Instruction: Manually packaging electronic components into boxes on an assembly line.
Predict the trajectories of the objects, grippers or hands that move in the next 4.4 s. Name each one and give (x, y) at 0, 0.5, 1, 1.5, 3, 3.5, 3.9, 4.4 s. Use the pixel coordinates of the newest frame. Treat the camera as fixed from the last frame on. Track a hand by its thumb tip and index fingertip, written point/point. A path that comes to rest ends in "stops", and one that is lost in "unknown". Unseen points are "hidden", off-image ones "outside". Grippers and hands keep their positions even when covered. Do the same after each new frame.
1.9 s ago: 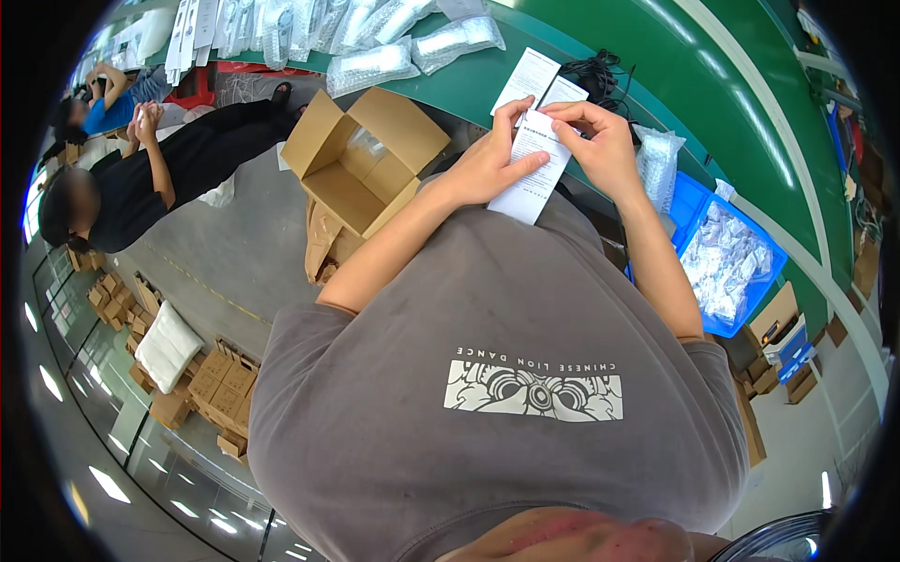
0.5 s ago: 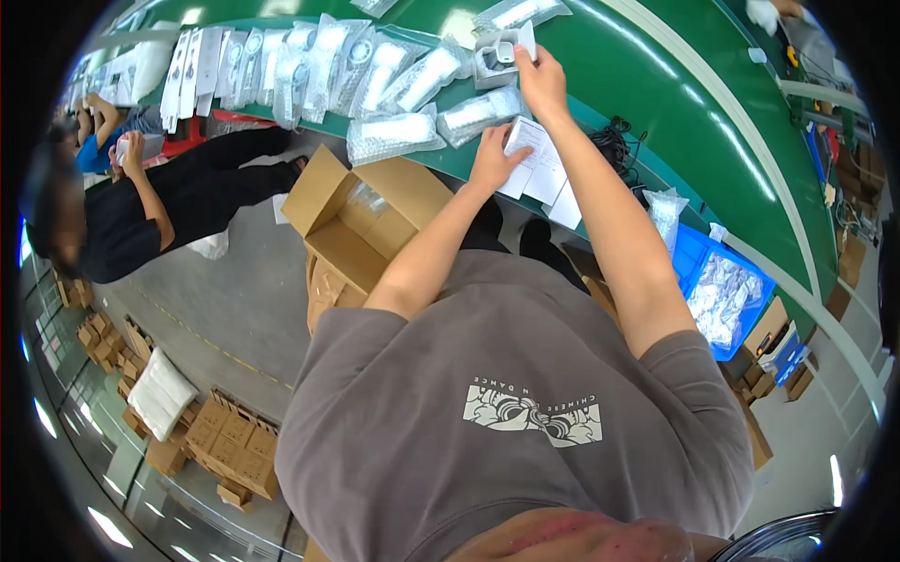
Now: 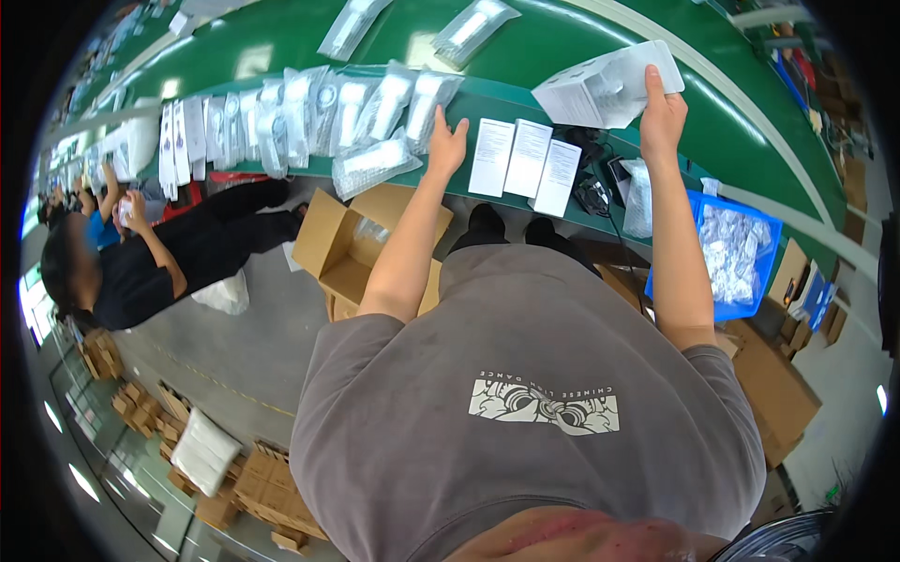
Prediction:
white product box: (605, 90) (599, 220) (596, 247) (619, 243) (588, 242) (584, 228) (594, 232) (601, 244)
left hand: (473, 125)/(458, 110) (618, 215)/(616, 176) (618, 234)/(606, 211) (649, 221)/(631, 207) (601, 237)/(595, 188) (588, 236)/(592, 192) (609, 242)/(614, 204) (623, 223)/(617, 196)
right hand: (653, 67)/(636, 67) (638, 171)/(623, 174) (677, 236)/(684, 228) (741, 228)/(747, 217) (604, 240)/(600, 216) (641, 197)/(631, 186) (629, 200)/(624, 188) (635, 177)/(631, 163)

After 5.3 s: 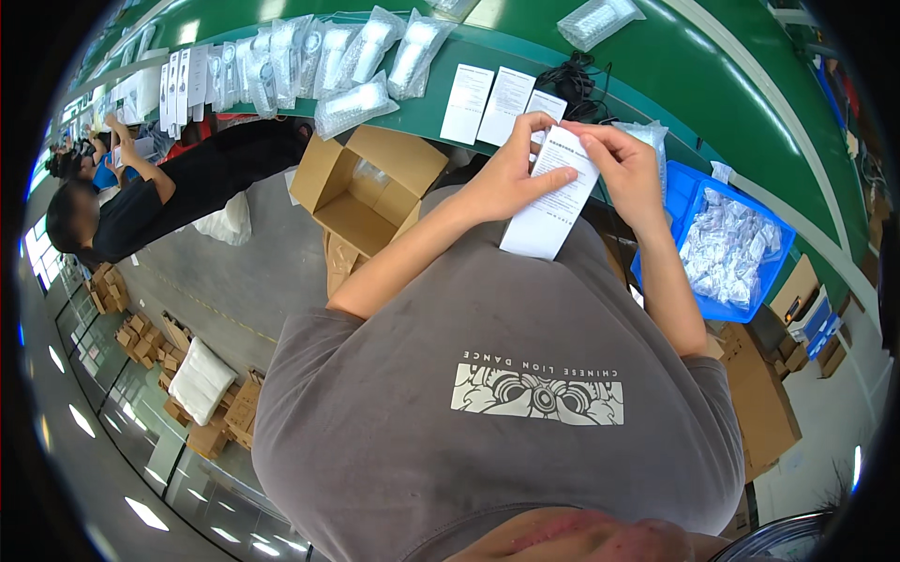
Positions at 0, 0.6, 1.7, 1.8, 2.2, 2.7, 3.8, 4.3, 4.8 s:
white product box: (548, 194) (413, 100) (436, 100) stops
white product box: hidden hidden hidden hidden hidden outside outside (483, 41) (537, 163)
bubble-wrapped white device: (600, 21) (600, 21) (681, 171) (674, 170) (613, 139) (495, 72) (405, 76) stops
bubble-wrapped white device: (451, 6) (451, 6) (451, 6) outside outside (342, 55) (364, 66) stops
left hand: (571, 176)/(548, 126) (418, 70)/(414, 56) outside outside (486, 21)/outside (381, 71)/(350, 51) (392, 104)/(385, 91) (435, 46)/(451, 22) (506, 110)/(515, 112)
right hand: (581, 145)/(568, 134) (622, 79)/(614, 68) (675, 175)/(693, 166) (668, 178)/(686, 169) (621, 157)/(606, 131) (494, 82)/(507, 64) outside (489, 72)/(507, 33) (700, 233)/(711, 235)

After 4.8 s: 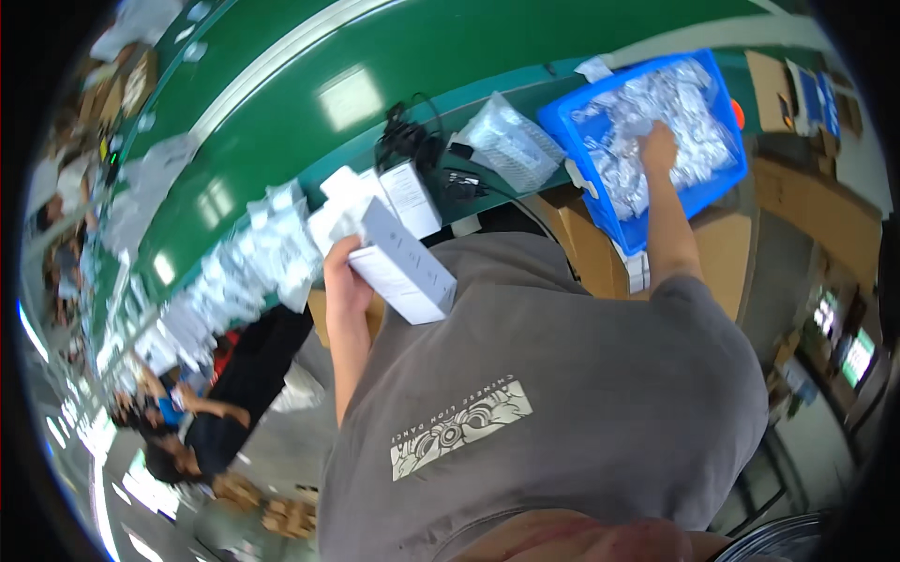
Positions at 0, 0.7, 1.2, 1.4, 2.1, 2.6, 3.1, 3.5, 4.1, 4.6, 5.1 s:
white product box: (394, 260) (443, 263) (442, 263) (444, 264) (410, 272) (398, 275) (387, 276) (372, 284) (327, 259) stops
left hand: (351, 239)/(366, 225) (417, 213)/(416, 189) (431, 227)/(397, 184) (440, 229)/(396, 186) (415, 247)/(403, 208) (413, 245)/(398, 214) (398, 239)/(362, 206) (390, 269)/(357, 233) (326, 246)/(315, 233) (316, 266)/(317, 262) (315, 299)/(319, 295)
right hand: (636, 133)/(648, 124) (428, 196)/(427, 185) (410, 231)/(424, 204) (451, 247)/(462, 219) (421, 202)/(409, 195) (380, 181)/(365, 175) (391, 223)/(374, 220) (402, 265)/(376, 259) (432, 212)/(428, 201) (286, 188)/(282, 172) (173, 152)/(165, 134)

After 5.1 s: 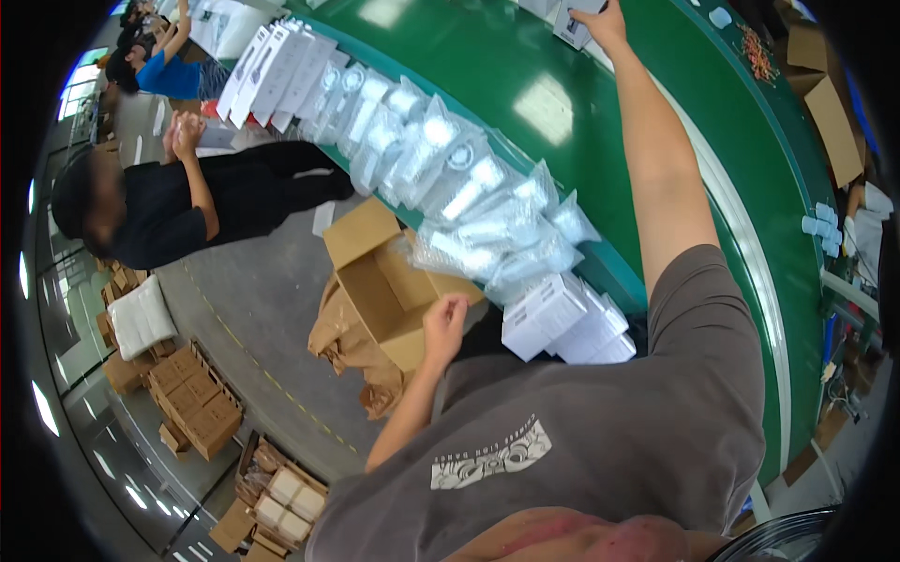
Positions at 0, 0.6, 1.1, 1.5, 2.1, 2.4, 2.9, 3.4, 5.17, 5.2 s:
white product box: (579, 21) (625, 347) (607, 422) (627, 460) (636, 492) (636, 501) (637, 506) stops
left hand: (463, 294)/(467, 294) (579, 326)/(575, 270) (618, 398)/(621, 364) (646, 427)/(647, 407) (662, 466)/(674, 435) (660, 480)/(676, 445) (658, 484)/(676, 446) (652, 487)/(666, 448) (631, 493)/(649, 471) (632, 493)/(649, 472)
right hand: (588, 13)/outside (631, 411)/(642, 375) (672, 423)/(677, 430) (675, 438)/(676, 438) (701, 502)/(706, 497) (687, 490)/(688, 493) (680, 487)/(683, 490) (661, 493)/(668, 498) (698, 468)/(705, 462) (698, 464)/(703, 458)

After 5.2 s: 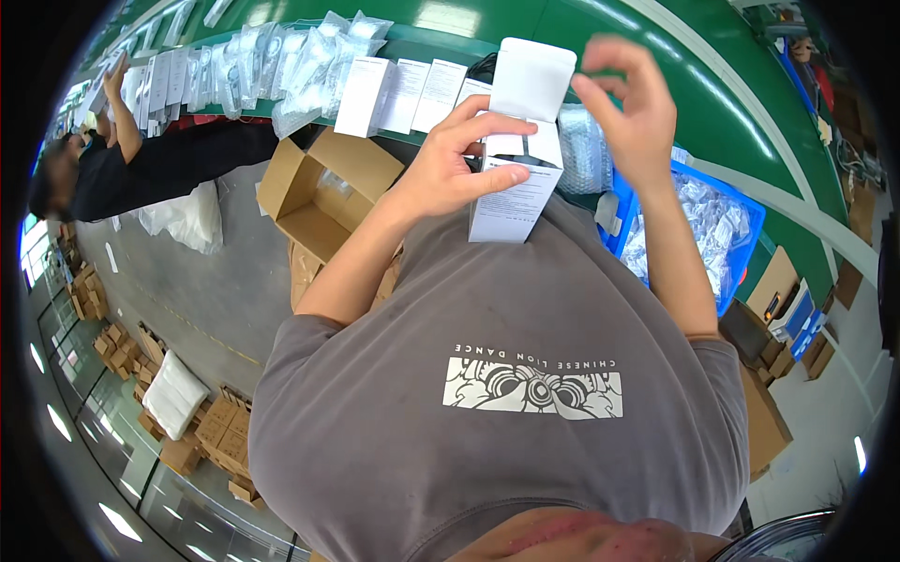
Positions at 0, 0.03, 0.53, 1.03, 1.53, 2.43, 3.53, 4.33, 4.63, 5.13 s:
white product box: (516, 180) (518, 180) (510, 186) (495, 193) (428, 109) (399, 91) stops
white product box: hidden hidden hidden hidden hidden outside (471, 160) (520, 199) (536, 206) (544, 223)
left hand: (521, 173)/(532, 135) (524, 175)/(534, 137) (521, 173)/(515, 130) (511, 181)/(480, 112) (413, 133)/(390, 104) outside (461, 93)/(475, 91) (524, 152)/(526, 120) (541, 166)/(545, 129) (547, 195)/(561, 131)
right hand: (585, 70)/(585, 56) (578, 67)/(577, 54) (526, 135)/(509, 109) (514, 174)/(493, 156) (447, 103)/(452, 75) (469, 71)/(474, 50) (640, 175)/(646, 163) (703, 183)/(704, 175) (677, 143)/(691, 109) (598, 170)/(597, 163)

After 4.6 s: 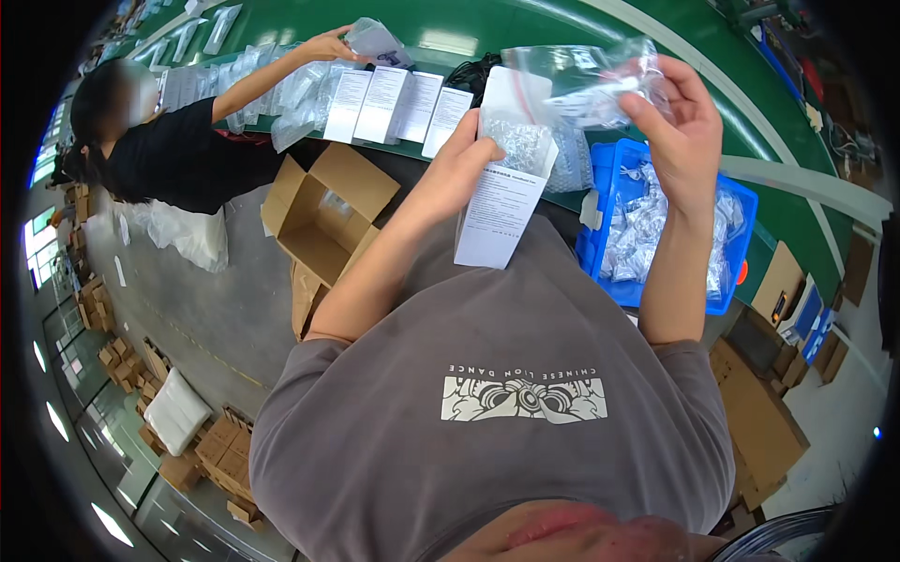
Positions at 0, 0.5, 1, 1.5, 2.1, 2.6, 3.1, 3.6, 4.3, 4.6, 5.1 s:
white product box: (503, 194) (507, 203) (494, 206) (491, 209) (500, 215) (490, 206) (473, 190) (440, 160) (421, 101) (418, 105) (415, 111)
white product box: (377, 44) (377, 44) (377, 44) (377, 44) (377, 44) (377, 44) (377, 44) (377, 44) (375, 29) (442, 10) (586, 141)
left hand: (501, 149)/(507, 119) (501, 169)/(516, 115) (490, 182)/(477, 125) (492, 193)/(484, 143) (513, 206)/(516, 169) (503, 184)/(496, 151) (485, 165)/(468, 123) (448, 158)/(434, 116) (397, 38)/(368, 26) (441, 34)/(411, 12) (442, 111)/(445, 76)
right hand: (619, 99)/(629, 67) (550, 142)/(548, 135) (505, 211)/(513, 191) (513, 186)/(496, 160) (550, 87)/(546, 67) (492, 151)/(475, 134) (472, 146)/(454, 134) (451, 140)/(436, 110) (440, 80)/(477, 40) (440, 53)/(478, 19) (619, 140)/(599, 123)

